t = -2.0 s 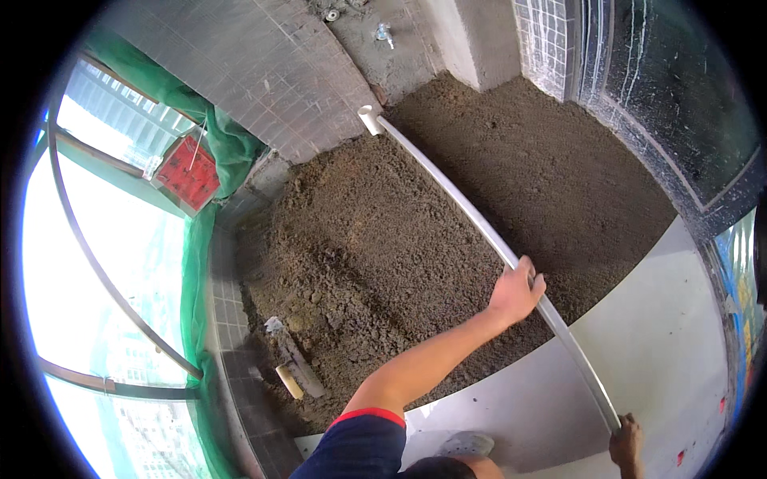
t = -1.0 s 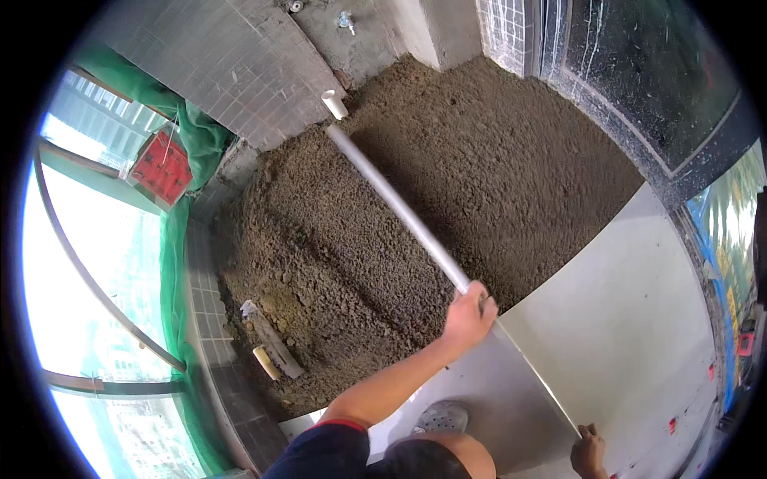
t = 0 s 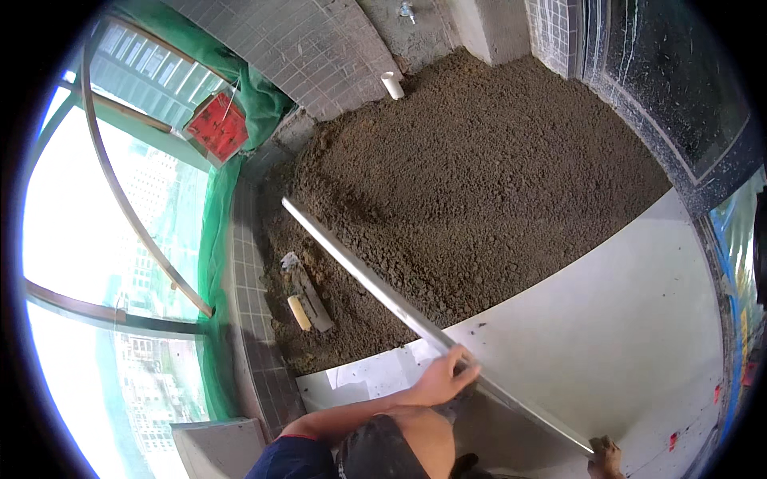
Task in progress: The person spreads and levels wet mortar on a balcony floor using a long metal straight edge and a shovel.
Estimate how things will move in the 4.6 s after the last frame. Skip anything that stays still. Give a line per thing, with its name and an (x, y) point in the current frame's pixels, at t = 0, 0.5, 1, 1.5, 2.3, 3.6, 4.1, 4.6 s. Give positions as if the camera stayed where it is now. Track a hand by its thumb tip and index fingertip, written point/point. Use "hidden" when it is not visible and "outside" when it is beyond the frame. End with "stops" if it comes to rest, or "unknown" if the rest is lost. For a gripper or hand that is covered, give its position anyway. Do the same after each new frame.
long metal straight edge: (431, 335) (458, 324) (440, 266) (553, 271) (468, 263) (462, 264) (454, 255) (471, 260)
notched trowel with wooden handle: (306, 296) (306, 296) (306, 296) (306, 296) (306, 296) (307, 298) (343, 407) (360, 444)
left hand: (480, 367)/(470, 361) (513, 369)/(504, 359) (459, 275)/(451, 272) (578, 338)/(572, 323) (484, 274)/(476, 269) (304, 309)/(297, 307) (344, 425)/(333, 417) (378, 467)/(366, 462)
right hand: (597, 454)/(593, 440) (605, 459)/(603, 450) (550, 437)/(552, 422) (578, 475)/(593, 470) (573, 426)/(575, 413) (594, 420)/(598, 409) (589, 396)/(594, 383) (611, 389)/(620, 378)

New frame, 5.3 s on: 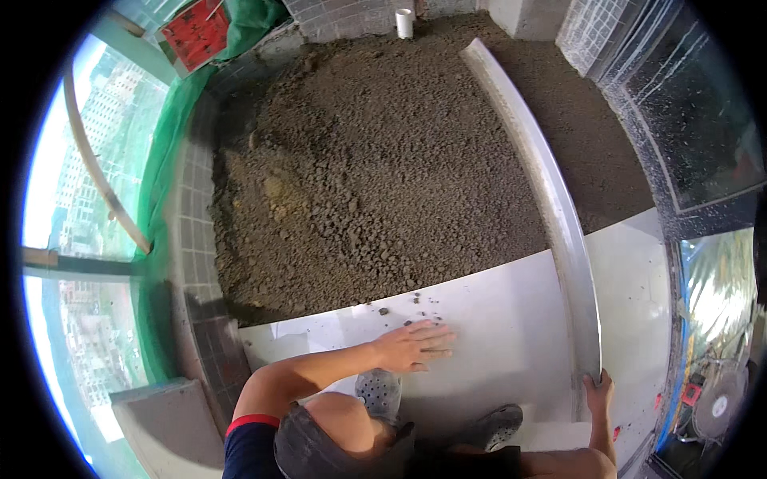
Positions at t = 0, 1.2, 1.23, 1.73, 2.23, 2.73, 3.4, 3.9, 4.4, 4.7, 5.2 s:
long metal straight edge: (561, 222) (565, 239) stops
left hand: (428, 363)/(448, 340) (393, 346)/(399, 326) (396, 347)/(402, 326) (424, 352)/(412, 341) outside unknown
right hand: (585, 381)/(596, 372) (505, 375)/(513, 359) (507, 373)/(514, 361) (514, 395)/(517, 385) outside unknown

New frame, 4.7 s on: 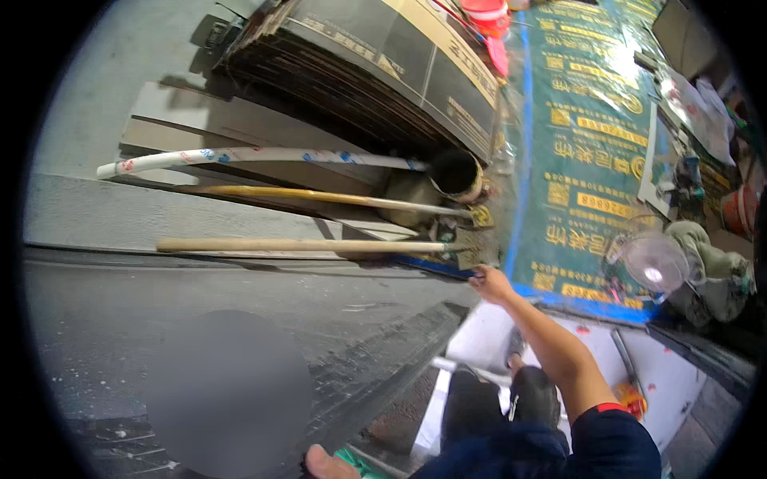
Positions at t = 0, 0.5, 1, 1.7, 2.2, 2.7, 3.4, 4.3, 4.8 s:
shovel with long wooden handle: (324, 245) (331, 253) (376, 177) outside outside outside (428, 474) (399, 460) (402, 459)
left hand: (308, 435)/outside (301, 421)/(243, 457) (286, 458)/(244, 474) (404, 463)/(401, 456) (426, 472)/(447, 473) (433, 457)/(434, 461) (437, 471)/(436, 474) (401, 453)/(401, 456) (409, 459)/(409, 461)
right hand: (468, 283)/(474, 270) (307, 261)/(308, 238) (398, 217)/(389, 190) outside outside unknown

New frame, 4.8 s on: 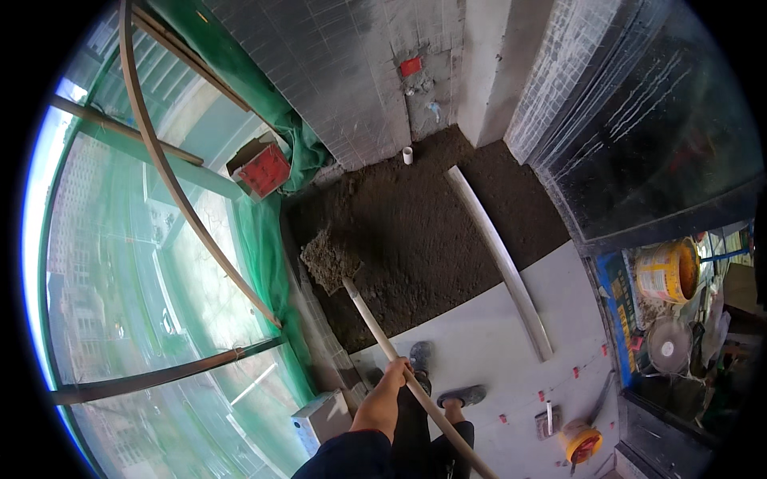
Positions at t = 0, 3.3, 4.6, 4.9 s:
shovel with long wooden handle: (391, 353) (642, 435) (384, 316) (372, 327)
left hand: (408, 359)/(406, 362) outside (394, 311)/(394, 315) (383, 324)/(384, 328)

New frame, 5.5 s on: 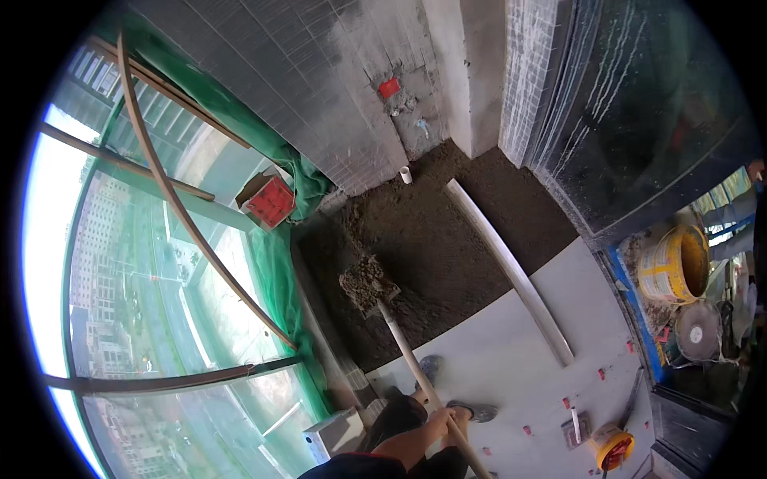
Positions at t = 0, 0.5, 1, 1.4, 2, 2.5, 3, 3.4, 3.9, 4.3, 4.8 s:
shovel with long wooden handle: (415, 365) (489, 409) (589, 419) (691, 421) hidden hidden hidden hidden hidden hidden hidden
left hand: (454, 411)/(451, 413) (505, 474)/(503, 474) outside outside unknown

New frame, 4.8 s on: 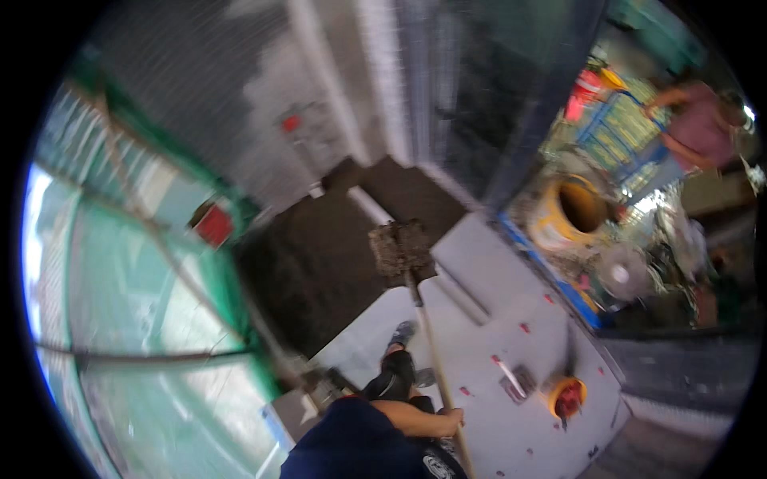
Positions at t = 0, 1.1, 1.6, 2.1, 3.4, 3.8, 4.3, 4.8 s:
long metal straight edge: (424, 255) (424, 255) (424, 255) (424, 255) (419, 238) (406, 242) (374, 283) (358, 306)
shovel with long wooden handle: hidden (673, 269) (709, 201) (658, 216) hidden hidden hidden hidden
left hand: (461, 415)/(460, 417) (671, 257)/(669, 260) (680, 181)/(688, 186) (380, 355)/(375, 358) (371, 354)/(372, 356) (355, 304)/(354, 304) (389, 289)/(388, 282) (372, 305)/(370, 303)

